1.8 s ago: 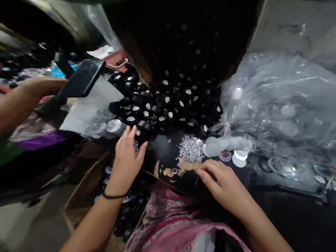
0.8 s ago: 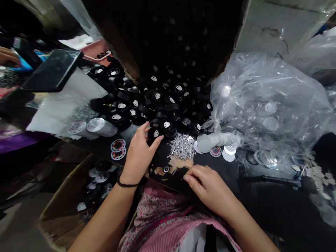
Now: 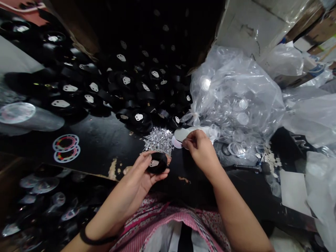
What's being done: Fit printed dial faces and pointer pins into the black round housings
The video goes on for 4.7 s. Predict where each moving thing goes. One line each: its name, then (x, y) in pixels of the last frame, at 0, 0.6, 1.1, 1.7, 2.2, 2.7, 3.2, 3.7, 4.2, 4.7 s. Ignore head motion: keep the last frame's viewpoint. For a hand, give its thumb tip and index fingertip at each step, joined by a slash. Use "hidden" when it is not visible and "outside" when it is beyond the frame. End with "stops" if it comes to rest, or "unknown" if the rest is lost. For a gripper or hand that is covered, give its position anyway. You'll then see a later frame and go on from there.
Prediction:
black round housing: (156, 162) (162, 152) (166, 154) (180, 149) (184, 154) (184, 158) (185, 159) (185, 161) (161, 171) (161, 153)
printed dial face: (185, 149) (177, 152) (189, 151) (199, 150) (187, 155) (187, 160) (188, 160) (188, 163) (161, 172) (161, 153)
left hand: (154, 153)/(159, 153) (153, 146)/(165, 144) (155, 146)/(167, 143) (174, 144)/(179, 137) (182, 154)/(186, 146) (183, 157)/(188, 150) (183, 158)/(190, 151) (185, 163)/(188, 152) (164, 172)/(164, 164) (164, 153)/(165, 147)
right hand: (186, 140)/(187, 139) (176, 160)/(179, 158) (195, 149)/(194, 150) (202, 147)/(201, 144) (190, 149)/(193, 153) (188, 154)/(194, 159) (189, 154)/(195, 160) (189, 157)/(196, 162) (169, 171)/(168, 167) (175, 145)/(176, 146)

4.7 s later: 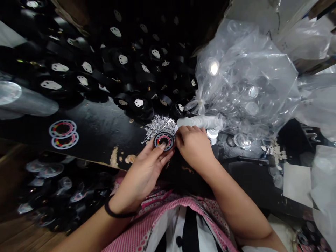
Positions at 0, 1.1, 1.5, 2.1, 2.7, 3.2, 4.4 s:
black round housing: (164, 141) (150, 142) (162, 141) (176, 143) (173, 149) (179, 149) hidden
printed dial face: (164, 141) (150, 142) (162, 141) (177, 145) (178, 147) (179, 149) hidden
silver pointer pin: hidden hidden (179, 142) (180, 148) (175, 157) (180, 150) hidden
left hand: (167, 141)/(168, 136) (153, 140)/(154, 137) (163, 141)/(164, 137) (179, 146)/(178, 135) (178, 155)/(178, 142) (181, 148)/(183, 148) (195, 151)/(198, 154)
right hand: (179, 133)/(179, 135) (172, 136)/(172, 138) (178, 145)/(181, 147) (183, 148)/(183, 152) (183, 154)/(187, 165) (253, 150)/(245, 154) (198, 163)/(196, 175)

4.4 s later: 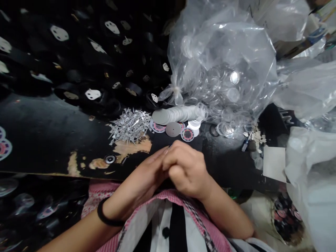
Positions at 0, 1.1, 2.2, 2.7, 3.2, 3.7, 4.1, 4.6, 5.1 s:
black round housing: hidden (164, 147) (163, 145) (160, 149) (160, 156) (141, 171) hidden hidden hidden
black round housing: (94, 98) (94, 98) (94, 98) (94, 98) (94, 98) (94, 98) (94, 98) (137, 149) (139, 145)
clear round cover: hidden hidden (211, 116) (162, 148) (161, 159) hidden hidden hidden hidden
left hand: (174, 148)/(179, 150) (162, 146)/(166, 144) (160, 144)/(163, 143) (158, 141)/(165, 135) (168, 160)/(169, 146) (145, 177)/(149, 162) (92, 135)/(71, 100) (139, 158)/(131, 130) (129, 140)/(142, 134)
right hand: (171, 163)/(169, 176) (169, 146)/(169, 149) (209, 115)/(206, 113) (170, 146)/(158, 133) (168, 131)/(165, 147) (140, 155)/(156, 160) (128, 156)/(135, 163) (138, 149)/(147, 150) (176, 132)/(173, 124)

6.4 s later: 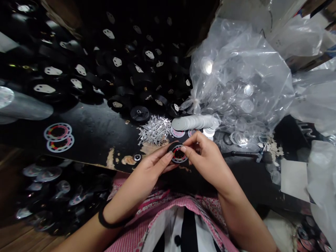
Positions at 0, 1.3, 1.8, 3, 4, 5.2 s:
black round housing: (177, 152) (136, 147) (137, 148) (166, 148) (160, 151) (184, 152)
printed dial face: (179, 153) (132, 147) (132, 148) (167, 150) (162, 150) hidden
silver pointer pin: hidden hidden (157, 146) (170, 153) (161, 152) hidden
left hand: (172, 152)/(178, 143) (135, 145)/(138, 142) (137, 147)/(141, 141) (169, 154)/(166, 145) (165, 150)/(163, 144) (184, 151)/(188, 150)
right hand: (181, 147)/(185, 148) (167, 142)/(170, 143) (155, 145)/(160, 146) (174, 151)/(174, 158) (208, 149)/(210, 159) (188, 156)/(185, 166)

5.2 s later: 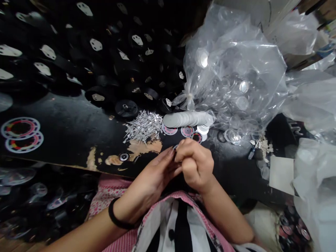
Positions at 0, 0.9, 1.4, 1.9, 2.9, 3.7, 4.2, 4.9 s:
black round housing: (176, 152) (177, 147) (171, 144) (173, 145) (69, 185) hidden hidden hidden
black round housing: (126, 109) (126, 109) (126, 109) (126, 109) (126, 109) (124, 117) (143, 139) (163, 139)
printed dial face: hidden hidden hidden hidden hidden (177, 119) (175, 127) (170, 143)
left hand: (176, 150)/(181, 149) (177, 143)/(178, 139) (172, 141)/(172, 137) (166, 140)/(173, 140) (83, 183)/(79, 160) (105, 117)/(109, 113) (137, 128)/(151, 128) (158, 138)/(162, 132)
right hand: (180, 157)/(176, 168) (185, 150)/(182, 148) (179, 143)/(175, 147) (209, 123)/(205, 113) (153, 140)/(150, 145) (177, 117)/(178, 118) (175, 137)/(167, 130) (177, 138)/(179, 140)

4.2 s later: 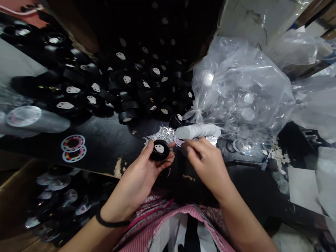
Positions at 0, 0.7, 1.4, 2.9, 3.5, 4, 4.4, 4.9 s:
black round housing: (160, 150) (177, 150) (180, 159) (156, 156) (173, 153) (170, 159) (166, 156) (194, 166)
printed dial face: (187, 138) (184, 154) (180, 160) (156, 156) (174, 154) (170, 155) (168, 156) (194, 166)
silver pointer pin: hidden hidden hidden (174, 155) (176, 158) (172, 166) (167, 158) (194, 165)
small metal pressing tool: hidden hidden hidden hidden hidden hidden (235, 159) (205, 167)
left hand: (156, 141)/(167, 140) (173, 149)/(176, 144) (183, 163)/(181, 151) (158, 157)/(162, 152) (176, 157)/(174, 147) (176, 165)/(173, 156) (172, 156)/(170, 150) (190, 160)/(195, 162)
right hand: (188, 148)/(180, 142) (190, 149)/(191, 150) (185, 157)/(192, 153) (176, 157)/(177, 159) (181, 157)/(179, 162) (179, 165)/(182, 175) (236, 156)/(231, 162) (220, 162)/(214, 169)

